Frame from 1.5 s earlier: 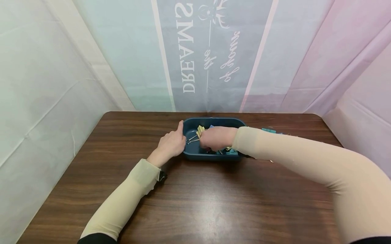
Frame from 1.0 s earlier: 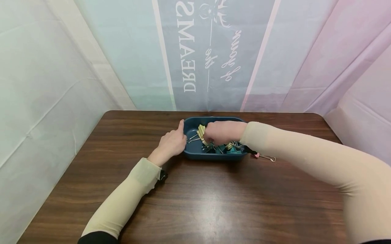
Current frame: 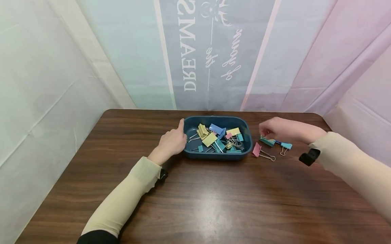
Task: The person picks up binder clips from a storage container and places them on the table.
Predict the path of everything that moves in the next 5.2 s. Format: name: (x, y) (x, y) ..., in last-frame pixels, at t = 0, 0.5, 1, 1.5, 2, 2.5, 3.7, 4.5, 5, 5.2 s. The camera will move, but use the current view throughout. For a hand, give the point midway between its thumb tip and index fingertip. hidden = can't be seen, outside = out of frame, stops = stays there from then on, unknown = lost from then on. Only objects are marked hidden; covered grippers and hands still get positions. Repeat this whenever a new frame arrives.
small teal binder clip: (200, 148) (200, 148) (200, 148) (200, 148) (200, 148) (200, 148) hidden hidden hidden (267, 135)
right hand: (268, 139) (276, 149) (273, 144) (250, 132) (215, 135) (202, 150) (200, 151) (230, 135) (266, 136) (273, 141)

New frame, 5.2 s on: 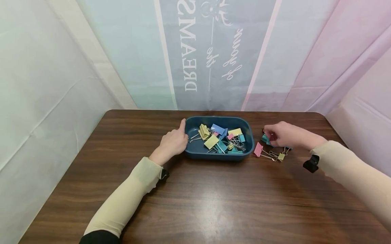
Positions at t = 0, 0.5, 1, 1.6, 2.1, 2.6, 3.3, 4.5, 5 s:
small teal binder clip: (268, 136) (266, 146) stops
right hand: (275, 141) (271, 146) (263, 135) (224, 137) (208, 151) (207, 155) (208, 155) (211, 145) (222, 132)

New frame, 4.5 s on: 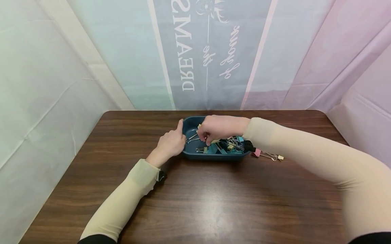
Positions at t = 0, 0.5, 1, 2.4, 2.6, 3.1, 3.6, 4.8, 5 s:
large teal binder clip: (213, 148) (212, 142) (247, 131) (268, 141) stops
right hand: (208, 145) (219, 133) (256, 119) (277, 125) (276, 123) (252, 119) (219, 127) (201, 138) (200, 136)

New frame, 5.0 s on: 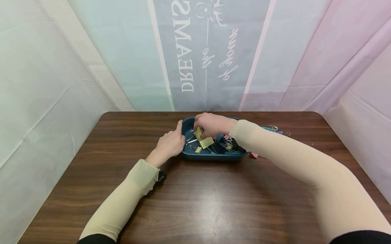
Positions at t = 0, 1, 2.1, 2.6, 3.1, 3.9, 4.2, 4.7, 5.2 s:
large yellow binder clip: (199, 131) (235, 124) (280, 145) stops
right hand: (199, 137) (237, 127) (278, 145) (267, 131) (233, 125) (199, 133) (199, 134) (200, 140) (203, 136)

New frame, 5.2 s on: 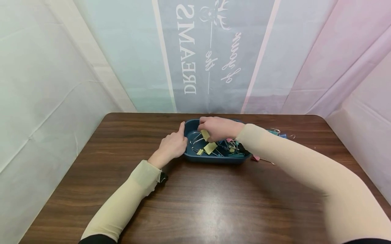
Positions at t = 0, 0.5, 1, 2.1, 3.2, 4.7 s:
large yellow binder clip: (205, 135) (230, 128) (262, 132) (274, 154) stops
right hand: (206, 138) (227, 133) (260, 136) (275, 144) (220, 135) (202, 154)

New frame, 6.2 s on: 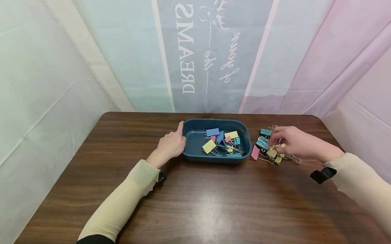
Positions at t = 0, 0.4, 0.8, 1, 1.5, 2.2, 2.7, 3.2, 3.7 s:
small yellow binder clip: (272, 147) (270, 159) (270, 160) (270, 160) (270, 160) (270, 160) hidden hidden hidden
large yellow binder clip: (209, 146) (209, 146) (209, 146) (209, 146) (209, 146) (209, 146) (206, 148) (205, 148) (201, 140)
right hand: (277, 149) (275, 157) (273, 152) (269, 146) (242, 131) (211, 142) (208, 151) (207, 151) (202, 143)

